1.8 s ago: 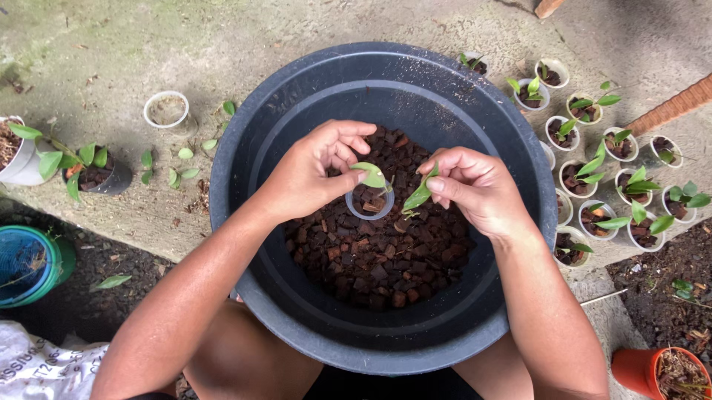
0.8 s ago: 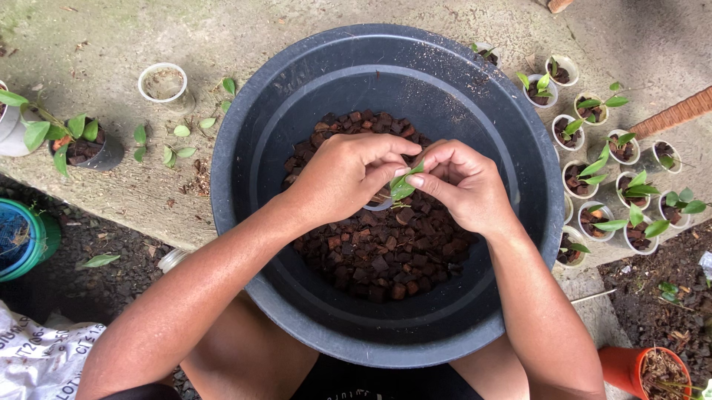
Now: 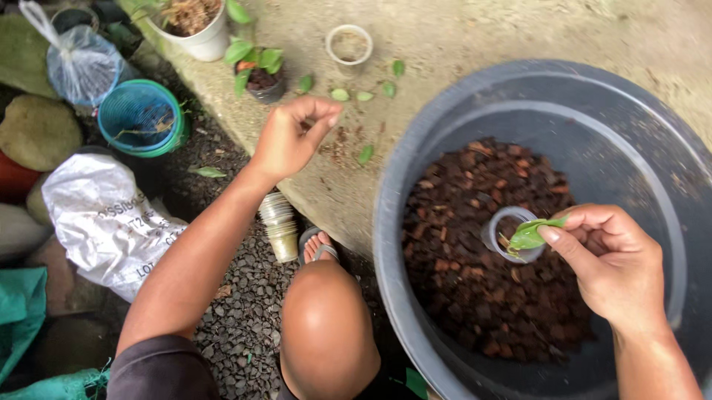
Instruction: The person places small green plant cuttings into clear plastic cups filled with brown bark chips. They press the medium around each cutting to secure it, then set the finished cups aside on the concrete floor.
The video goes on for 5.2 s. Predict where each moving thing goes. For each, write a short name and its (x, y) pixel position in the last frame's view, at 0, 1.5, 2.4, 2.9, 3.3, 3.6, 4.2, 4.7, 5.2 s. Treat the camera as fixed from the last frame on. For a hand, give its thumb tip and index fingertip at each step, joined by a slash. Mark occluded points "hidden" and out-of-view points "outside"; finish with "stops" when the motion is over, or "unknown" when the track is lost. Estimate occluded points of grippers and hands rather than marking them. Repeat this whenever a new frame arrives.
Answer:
bunch of green leaf cuttings: (531, 233) (474, 196) (486, 204) (545, 239) outside outside (642, 301) (604, 272) (567, 253)
green leaf cutting: (365, 154) (365, 154) (354, 138) (447, 163) (655, 264) (691, 324) (628, 289) (602, 264) (537, 245)
left hand: (333, 120)/(338, 109) (313, 115)/(317, 111) (349, 142)/(355, 140) (426, 170)/(431, 158) (630, 274)/(703, 240) (672, 328)/outside (614, 291)/(646, 287) (595, 273)/(619, 253) (532, 253)/(547, 240)
right hand: (552, 233)/(563, 220) (493, 195)/(500, 182) (506, 204)/(513, 192) (575, 240)/(594, 228) outside outside (660, 302)/(658, 295) (617, 269)/(612, 262) (578, 251)/(574, 245)

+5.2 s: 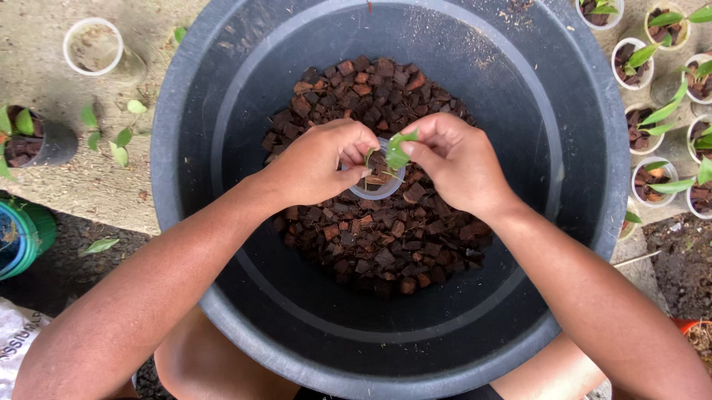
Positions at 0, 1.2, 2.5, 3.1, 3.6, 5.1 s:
bunch of green leaf cuttings: (398, 152) (380, 168) (382, 168) (382, 171) (380, 175) (381, 177)
green leaf cutting: (369, 158) (370, 168) (372, 175) hidden hidden hidden
left hand: (366, 170)/(375, 148) (373, 177)/(366, 169) (365, 175)/(364, 173) (365, 178)/(368, 178) (371, 186)/(369, 175) (376, 187)/(375, 173)
right hand: (406, 145)/(403, 140) (390, 168)/(393, 163) (394, 166)/(397, 162) (392, 169)/(395, 163) (390, 174)/(394, 167) (389, 182)/(392, 174)

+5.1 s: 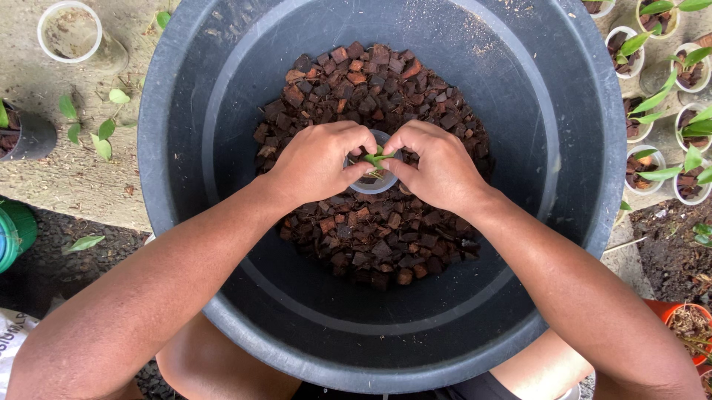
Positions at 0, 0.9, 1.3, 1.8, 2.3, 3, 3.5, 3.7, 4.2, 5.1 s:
left hand: (371, 170)/(369, 156) (371, 172)/(372, 164) (372, 175)/(374, 167) (368, 169)/(373, 166) (371, 171)/(375, 171) (370, 174)/(371, 174) (369, 174)/(371, 175) (369, 172)/(371, 173) (371, 168)/(372, 169) (369, 167)/(374, 166)
right hand: (384, 165)/(387, 157) (387, 174)/(390, 165) (387, 174)/(390, 165) (418, 120)/(418, 124) (427, 179)/(404, 160) (426, 177)/(420, 175) (407, 145)/(409, 142) (412, 182)/(403, 177) (416, 196)/(413, 190) (409, 201)/(403, 195)

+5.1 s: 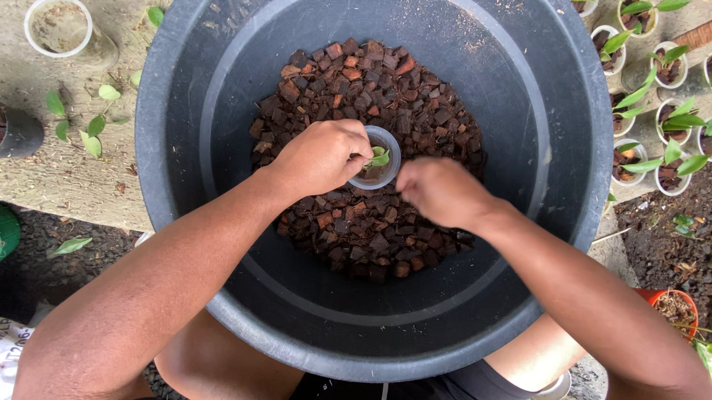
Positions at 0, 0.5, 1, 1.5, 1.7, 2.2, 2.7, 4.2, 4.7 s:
right hand: (402, 194)/(395, 189) (406, 221)/(389, 189) (410, 179)/(413, 173) (401, 173)/(399, 163) (395, 176)/(398, 165) (395, 227)/(388, 214) (419, 191)/(419, 179) (417, 192)/(403, 178) (420, 211)/(406, 205)

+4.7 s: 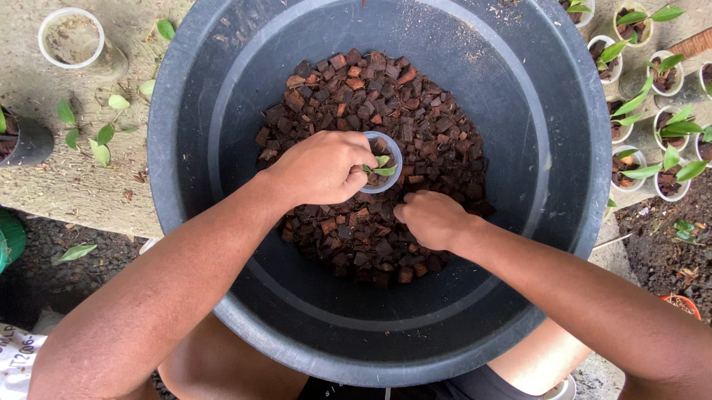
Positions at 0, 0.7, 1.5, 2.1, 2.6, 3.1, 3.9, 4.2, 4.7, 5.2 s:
clear plastic cup: (376, 162) (376, 162) (376, 162) (376, 162) (376, 162) (376, 162) (400, 187) (386, 203) (378, 196) (385, 208)
bunch of green leaf cuttings: (383, 167) (383, 165) (381, 158) (383, 162) (381, 162) (380, 161) (401, 196) (387, 217) (382, 199) (386, 217)
brown bark chip: hidden hidden hidden hidden hidden hidden hidden hidden (418, 197) (421, 178)
left hand: (356, 167)/(368, 168) (361, 165)/(371, 164) (364, 166)/(367, 167) (360, 166)/(360, 166) (357, 158)/(372, 139) (365, 208)/(379, 113) (392, 237)/(423, 153) (381, 257)/(414, 188) (377, 252)/(405, 176) (378, 257)/(399, 144)
right hand: (421, 222)/(408, 217) (382, 242)/(382, 230) (378, 187)/(375, 181) (393, 241)/(375, 231) (390, 252)/(388, 241) (423, 225)/(415, 206) (420, 216)/(410, 213) (430, 215)/(420, 209) (420, 217)/(435, 202) (432, 199)/(444, 180)

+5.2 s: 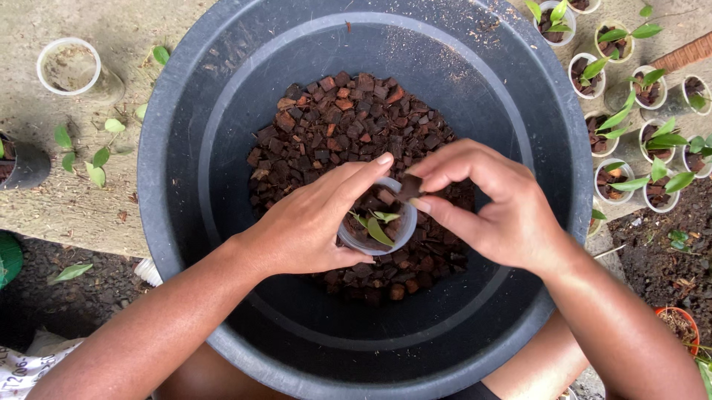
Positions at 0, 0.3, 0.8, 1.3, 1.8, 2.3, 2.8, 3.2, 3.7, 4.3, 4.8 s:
clear plastic cup: (376, 217) (380, 223) (379, 214) (379, 202) (379, 203) (378, 201) (376, 203) (376, 203) (374, 203) (379, 190) (385, 142)
bunch of green leaf cuttings: (377, 226) (382, 230) (382, 221) (384, 204) (383, 205) (381, 202) (379, 204) (378, 206) (377, 209) (381, 193) (388, 143)
brown bark chip: (409, 187) (369, 202) hidden hidden hidden hidden hidden hidden hidden hidden hidden
left hand: (372, 266)/(386, 155) (377, 272)/(385, 148) (379, 264)/(387, 141) (377, 260)/(408, 171) (375, 262)/(403, 178) (373, 256)/(403, 171) (372, 257)/(402, 175) (374, 257)/(404, 177) (367, 250)/(401, 158) (373, 247)/(376, 117) (368, 147)/(379, 114)
right hand: (421, 207)/(431, 188) (389, 210)/(393, 194) (418, 173)/(421, 160) (427, 219)/(416, 197) (416, 229)/(414, 210) (441, 214)/(441, 204) (432, 240)/(410, 209) (432, 223)/(411, 202) (402, 207)/(387, 183) (413, 196)/(401, 174) (415, 166)/(408, 142)

